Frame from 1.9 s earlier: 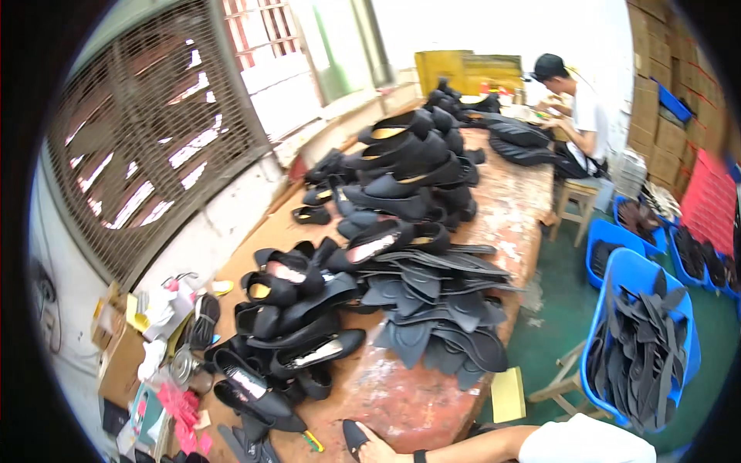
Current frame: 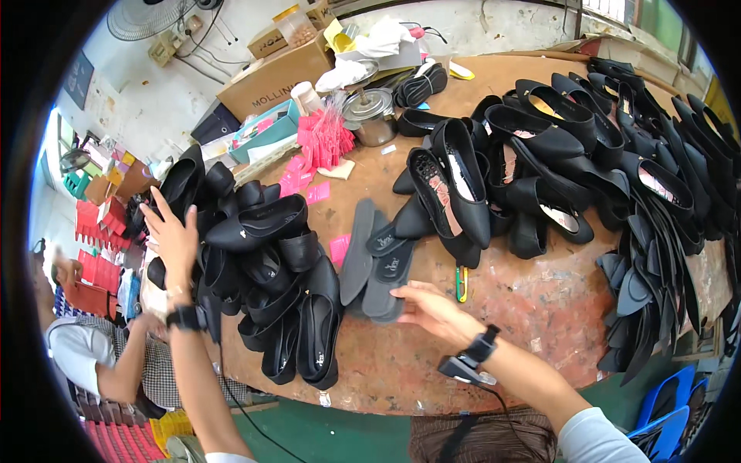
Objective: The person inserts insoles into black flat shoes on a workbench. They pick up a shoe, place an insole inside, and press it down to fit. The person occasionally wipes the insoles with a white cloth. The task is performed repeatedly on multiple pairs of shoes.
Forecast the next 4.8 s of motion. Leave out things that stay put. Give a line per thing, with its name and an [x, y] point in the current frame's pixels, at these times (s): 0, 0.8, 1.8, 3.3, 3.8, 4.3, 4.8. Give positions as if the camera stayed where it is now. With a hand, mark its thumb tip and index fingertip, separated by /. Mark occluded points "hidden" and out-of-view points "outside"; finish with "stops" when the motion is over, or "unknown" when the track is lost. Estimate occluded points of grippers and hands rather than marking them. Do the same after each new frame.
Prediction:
black pointed flat shoe: [462, 179] [462, 179] [497, 384] [504, 389] [544, 355] stops
dark grey insole: [358, 249] [359, 332] [578, 362] [493, 381] [542, 366] hidden hidden
dark grey insole: [388, 281] [490, 332] [501, 327] stops
left hand: [190, 215]/[157, 189] [394, 370]/[381, 354] [525, 395]/[528, 367] [461, 399]/[454, 383] [534, 419]/[530, 391] [525, 427]/[524, 401] [530, 425]/[531, 397]
right hand: [395, 293]/[391, 290] [502, 348]/[507, 323] [593, 381]/[589, 349] [482, 403]/[472, 394] [562, 354]/[568, 339] [537, 369]/[539, 346] [537, 365]/[540, 351]

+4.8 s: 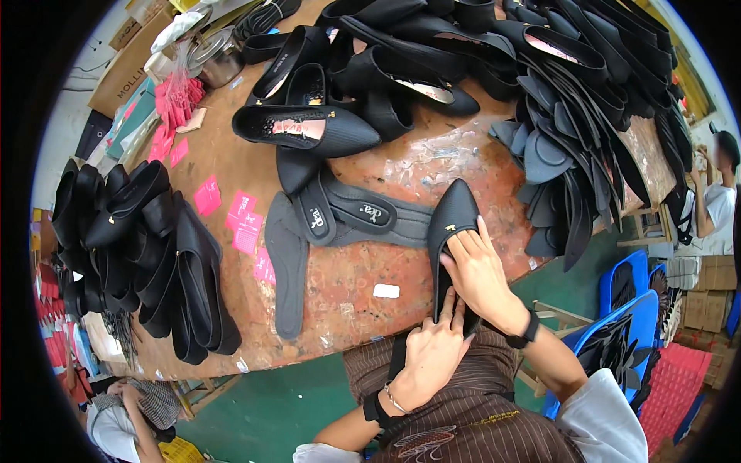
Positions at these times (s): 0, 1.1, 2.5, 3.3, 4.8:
black pointed flat shoe: [454, 249] [456, 250] [55, 201] [69, 233] [69, 233]
black pointed flat shoe: [306, 130] [306, 130] [306, 130] [377, 299] [409, 287]
dark grey insole: [287, 264] [287, 264] [271, 285] [482, 251] [385, 314]
left hand: [469, 337]/[458, 304] [467, 334]/[456, 306] [90, 228]/[75, 213] [338, 347]/[330, 343] [398, 339]/[368, 313]
right hand: [452, 265]/[450, 248] [462, 278]/[459, 243] [294, 288]/[287, 280] [496, 286]/[487, 222] [412, 278]/[404, 268]

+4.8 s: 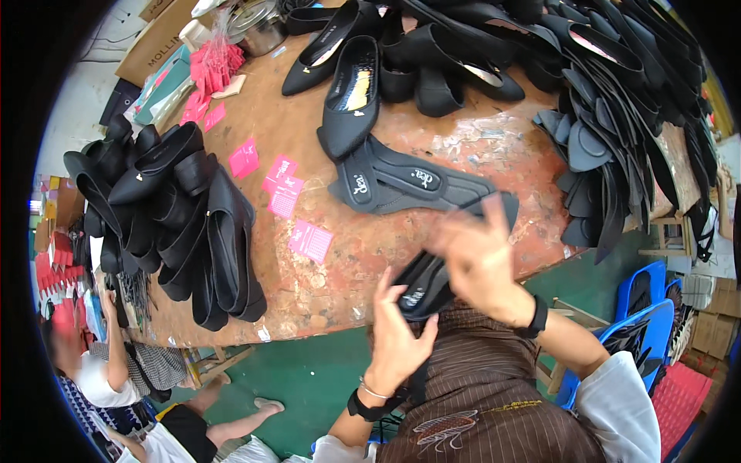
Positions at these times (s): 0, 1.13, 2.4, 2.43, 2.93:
black pointed flat shoe: [446, 264] [491, 239] [478, 247] [465, 256] [67, 166]
left hand: [431, 316]/[405, 287] [492, 330]/[483, 297] [474, 339]/[469, 316] [453, 348]/[449, 326] [77, 210]/[66, 206]
right hand: [453, 253]/[446, 242] [497, 269]/[502, 225] [499, 237]/[491, 226] [503, 238]/[490, 228] [359, 175]/[370, 150]

